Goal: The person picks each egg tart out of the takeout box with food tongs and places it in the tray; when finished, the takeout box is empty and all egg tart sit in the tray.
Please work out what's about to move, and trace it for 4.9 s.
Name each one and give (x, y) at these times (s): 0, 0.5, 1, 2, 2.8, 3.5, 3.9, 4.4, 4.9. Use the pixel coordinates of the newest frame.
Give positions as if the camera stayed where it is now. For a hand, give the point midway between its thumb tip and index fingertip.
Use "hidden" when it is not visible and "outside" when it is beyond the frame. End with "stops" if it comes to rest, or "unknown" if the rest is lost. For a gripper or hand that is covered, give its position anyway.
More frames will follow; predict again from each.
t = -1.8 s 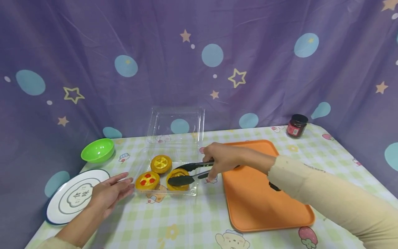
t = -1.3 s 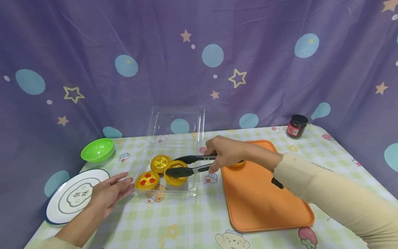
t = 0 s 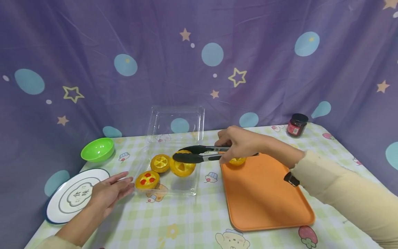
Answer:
black-tipped metal food tongs: (212, 153) (218, 151) (242, 145) (293, 147) (294, 156) (291, 149) (275, 149) (254, 151) (234, 152)
egg tart with yellow fruit topping: (182, 164) (187, 160) (209, 151) (258, 147) (260, 156) (262, 153) stops
right hand: (213, 160) (219, 156) (240, 148) (288, 149) (289, 160) (286, 151) (271, 149) (250, 152) (230, 155)

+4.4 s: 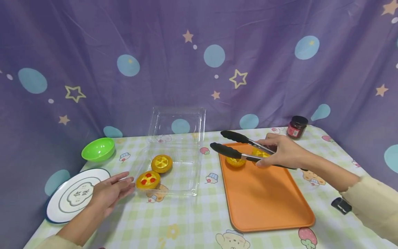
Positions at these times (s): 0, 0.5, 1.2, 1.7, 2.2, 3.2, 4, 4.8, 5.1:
black-tipped metal food tongs: (255, 152) (235, 153) (209, 156) (202, 157) (193, 156) (187, 163) (183, 165) (184, 159) (191, 160)
egg tart with yellow fruit topping: (162, 164) (162, 164) (162, 164) (162, 164) (162, 164) (162, 164) (160, 164) (156, 156) (161, 156)
right hand: (250, 153) (231, 156) (205, 158) (199, 161) (192, 159) (187, 168) (183, 167) (187, 165) (192, 168)

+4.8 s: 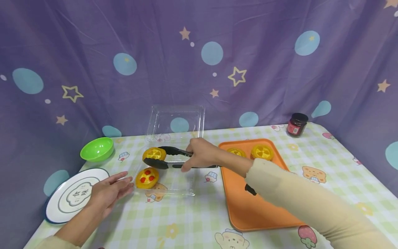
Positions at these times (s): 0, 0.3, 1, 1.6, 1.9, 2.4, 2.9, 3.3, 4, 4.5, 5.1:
black-tipped metal food tongs: (182, 159) (189, 159) (197, 155) (213, 151) (221, 151) (232, 156) (253, 168) (268, 181) (285, 194) (282, 188) (244, 166)
egg tart with yellow fruit topping: (154, 156) (159, 155) (163, 149) (177, 143) (186, 142) (194, 146) (212, 160) (225, 173) (243, 188) stops
right hand: (185, 164) (190, 167) (195, 164) (210, 156) (219, 155) (230, 158) (249, 170) (263, 181) (280, 196) (277, 189) (240, 167)

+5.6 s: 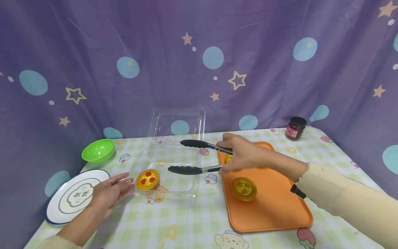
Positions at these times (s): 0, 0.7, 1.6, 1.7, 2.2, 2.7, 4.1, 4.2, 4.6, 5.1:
black-tipped metal food tongs: (215, 158) (191, 162) (177, 173) (176, 173) (176, 172) (186, 162) (226, 153) (233, 155) (261, 159) (292, 167)
egg tart with red fruit topping: (148, 180) (148, 180) (148, 179) (147, 179) (148, 178) (154, 166) (186, 153) (193, 153) (220, 153) (250, 156)
right hand: (212, 159) (188, 163) (176, 175) (176, 176) (175, 176) (183, 165) (223, 154) (229, 155) (258, 162) (290, 170)

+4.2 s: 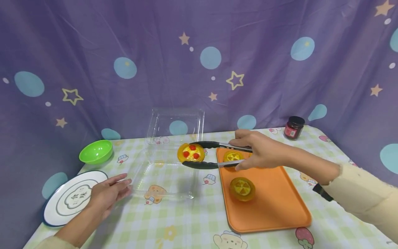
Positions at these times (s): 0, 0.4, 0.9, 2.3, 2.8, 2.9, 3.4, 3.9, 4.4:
black-tipped metal food tongs: (231, 156) (259, 159) (290, 167) (306, 192) (307, 190) (308, 187) (306, 174) (311, 167) (324, 170)
egg tart with red fruit topping: (191, 154) (218, 153) (248, 156) (266, 184) stops
right hand: (227, 156) (256, 162) (288, 170) (306, 194) (307, 191) (307, 189) (306, 177) (310, 168) (324, 169)

